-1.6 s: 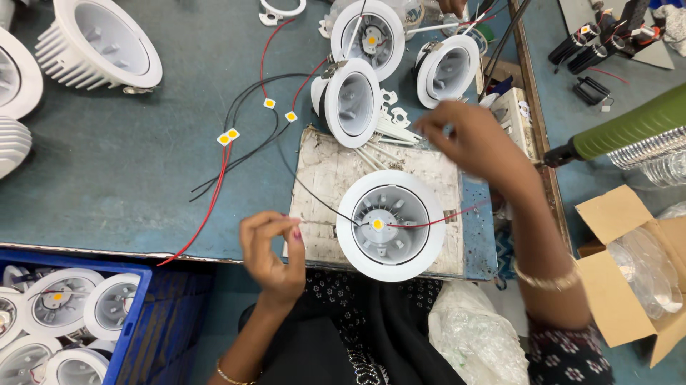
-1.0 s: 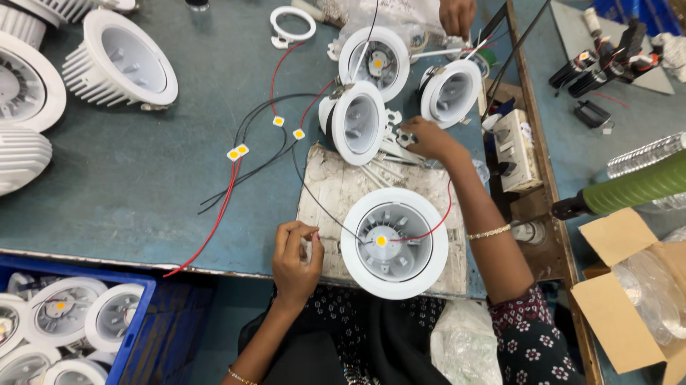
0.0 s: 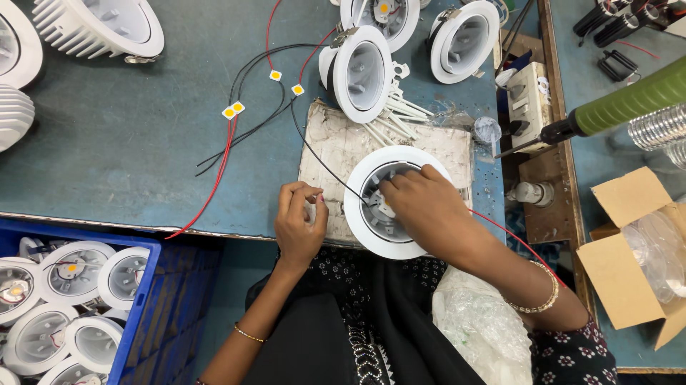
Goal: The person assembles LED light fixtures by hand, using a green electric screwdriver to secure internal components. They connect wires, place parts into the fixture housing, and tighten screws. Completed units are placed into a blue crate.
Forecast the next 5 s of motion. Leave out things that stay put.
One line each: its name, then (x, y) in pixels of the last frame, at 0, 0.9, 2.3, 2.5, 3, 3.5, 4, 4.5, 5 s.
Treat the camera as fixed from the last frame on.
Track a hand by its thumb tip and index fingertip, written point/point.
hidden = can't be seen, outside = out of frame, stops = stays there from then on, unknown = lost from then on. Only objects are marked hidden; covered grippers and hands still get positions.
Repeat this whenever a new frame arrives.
white round LED fixture housing with wires: (394, 202) (399, 204) (386, 205) (387, 204) (384, 210) (382, 210) (379, 209) (367, 210) (359, 210)
small white plastic LED holder: (383, 207) hidden (387, 208) (388, 207) (387, 212) (386, 210) (380, 209) (369, 209) (362, 209)
left hand: (320, 198)/(319, 193) (390, 201)/(389, 191) (375, 196)/(380, 192) (374, 202)/(379, 193) (372, 210)/(375, 200) (369, 210)/(373, 200) (365, 214)/(369, 201) (361, 216)/(367, 195) (359, 222)/(361, 198)
right hand: (399, 214)/(386, 190) (377, 287)/(374, 281) (410, 211)/(414, 204) (388, 242)/(393, 203) (379, 239)/(378, 206) (380, 237)/(377, 210) (430, 169)/(426, 160) (415, 167)/(413, 161) (405, 171)/(405, 165)

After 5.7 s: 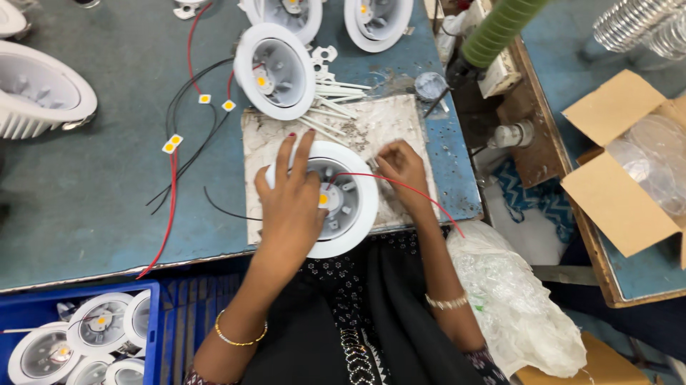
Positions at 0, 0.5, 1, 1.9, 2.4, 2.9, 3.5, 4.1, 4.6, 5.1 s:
white round LED fixture housing with wires: (326, 199) (341, 197) (345, 194) (346, 193) (348, 188) (347, 188) (346, 189) (348, 190) (348, 190) (348, 184)
green electric screwdriver: (493, 34) (493, 34) (493, 34) (493, 34) outside (588, 186) (433, 114) (423, 107) (409, 111) (398, 98)
small white plastic LED holder: (327, 199) (341, 197) hidden hidden (347, 193) (347, 193) hidden hidden hidden hidden
tiny metal screw: (374, 163) (406, 227) hidden hidden hidden hidden hidden hidden hidden hidden
left hand: (320, 210)/(316, 190) (322, 203)/(325, 194) (333, 193)/(332, 185) (333, 194)/(332, 185) (333, 194)/(331, 186) (333, 198)/(330, 186) (332, 200)/(330, 187) (335, 195)/(332, 185) stops
right hand: (376, 160)/(380, 154) (411, 228)/(410, 217) (352, 197)/(343, 191) (346, 195)/(342, 189) outside outside/(661, 85) (576, 149)/(438, 110) (536, 146)/(420, 103) (487, 176)/(387, 116) (454, 153)/(374, 103)

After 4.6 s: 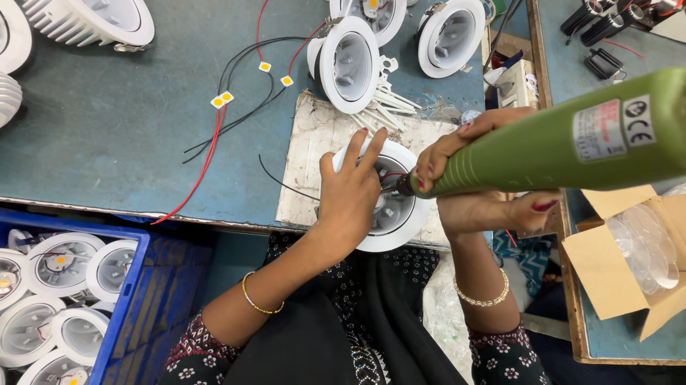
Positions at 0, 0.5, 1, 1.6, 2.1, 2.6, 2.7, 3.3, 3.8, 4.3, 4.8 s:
white round LED fixture housing with wires: (382, 196) (380, 190) (384, 183) (378, 186) (381, 178) (385, 178) (383, 180) (368, 194) (363, 187) (367, 186) (366, 192)
green electric screwdriver: (552, 145) (547, 130) (632, 172) (594, 78) stops
small white plastic LED holder: hidden hidden hidden (368, 188) (360, 181) (364, 181) (362, 182) (352, 197) (357, 191) (363, 193) (362, 196)
left hand: (369, 199)/(368, 192) (364, 196)/(366, 187) (379, 202)/(371, 170) (364, 164)/(394, 136) (362, 189)/(341, 155) (366, 193)/(345, 134) (365, 195)/(346, 140) (351, 218)/(327, 163) (342, 201)/(315, 155) (350, 188)/(366, 174) (349, 192)/(366, 175)
right hand: (558, 219)/(464, 141) (550, 191)/(461, 125) outside/(625, 139) (503, 226)/(511, 210) (401, 160)/(399, 143) (415, 179)/(407, 166) (409, 200)/(403, 182) (364, 236)/(364, 224) (363, 224)/(364, 211) (377, 206)/(379, 196) (377, 212)/(379, 202)

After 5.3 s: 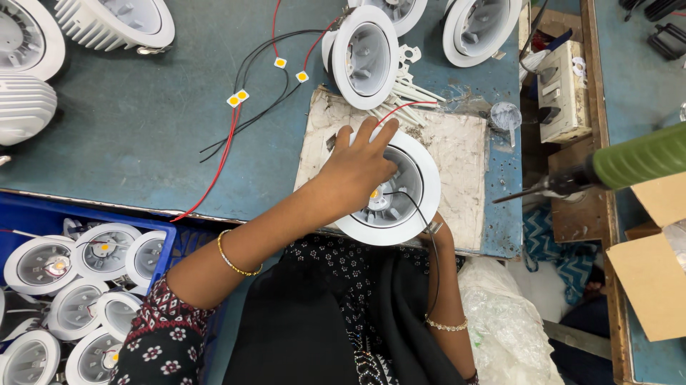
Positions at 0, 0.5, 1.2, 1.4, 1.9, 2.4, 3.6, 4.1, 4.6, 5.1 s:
white round LED fixture housing with wires: (388, 188) (394, 184) (393, 184) (392, 185) (393, 187) (393, 187) (356, 186) stops
small white plastic LED holder: (378, 197) (383, 194) (383, 196) (382, 196) (382, 198) (382, 197) (361, 191) stops
left hand: (369, 186)/(383, 177) (373, 178)/(382, 174) (369, 180)/(379, 176) (368, 180)/(379, 176) (373, 181)/(385, 175) (373, 181)/(388, 178) (340, 199)/(366, 182) stops
right hand: (402, 211)/(406, 199) (405, 208)/(411, 196) (403, 208)/(408, 194) (403, 209)/(409, 194) (403, 211)/(409, 195) (402, 211)/(409, 194) (381, 207)/(386, 171) (416, 163)/(414, 155) (412, 159)/(412, 151) (410, 144)/(409, 137)

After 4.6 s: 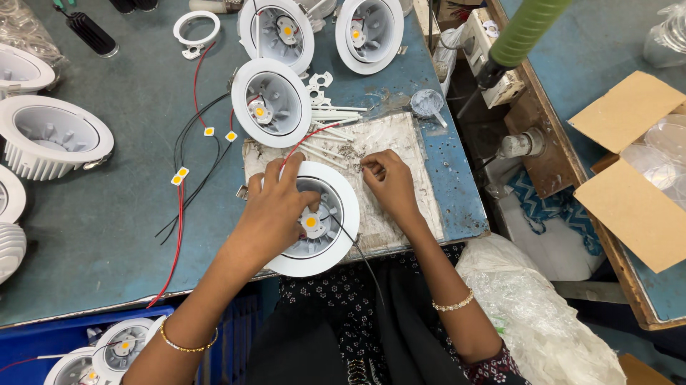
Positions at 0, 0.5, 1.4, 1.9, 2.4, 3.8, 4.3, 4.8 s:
white round LED fixture housing with wires: (310, 219) (309, 219) (325, 210) (347, 206) (364, 205) (360, 186) stops
green electric screwdriver: (519, 37) (519, 37) (519, 37) (519, 37) (519, 37) (519, 37) (594, 26) (550, 149)
small white plastic LED holder: (313, 221) (312, 222) (323, 216) (345, 219) hidden hidden hidden hidden
tiny metal screw: hidden (356, 151) (360, 143) (333, 209) hidden hidden hidden hidden
left hand: (302, 237)/(315, 208) (302, 238)/(316, 207) (310, 220)/(323, 203) (332, 206)/(338, 199) (356, 205)/(348, 194) (352, 201)/(346, 185) (340, 191)/(347, 183) (339, 193)/(344, 184)
right hand: (365, 170)/(363, 163) (359, 157)/(357, 151) (360, 147)/(365, 141) (344, 213)/(342, 202) (362, 222)/(379, 213) (351, 214)/(364, 204) outside (616, 42)/(579, 83)

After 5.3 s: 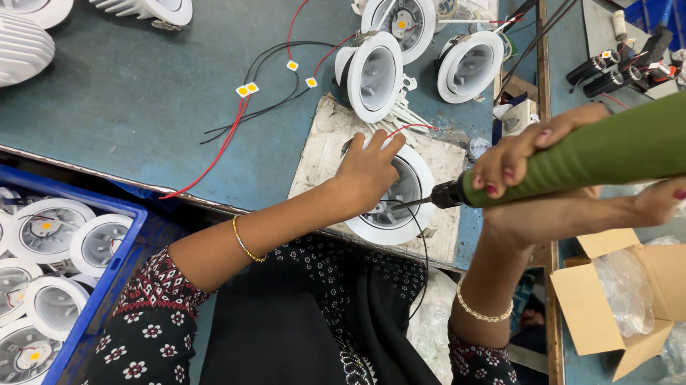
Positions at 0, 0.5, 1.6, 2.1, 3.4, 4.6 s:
green electric screwdriver: (590, 155) (552, 145) (539, 133) (542, 140) (559, 93) (531, 111)
left hand: (373, 189)/(382, 183) (375, 191)/(379, 184) (380, 191)/(381, 184) (376, 193)/(379, 184) (361, 178)/(354, 130) (351, 198)/(352, 146)
right hand: outside/(543, 167) (632, 199)/(500, 163) (591, 183)/(485, 150) (577, 195)/(479, 157) (566, 140)/(473, 111) (539, 176)/(423, 154)

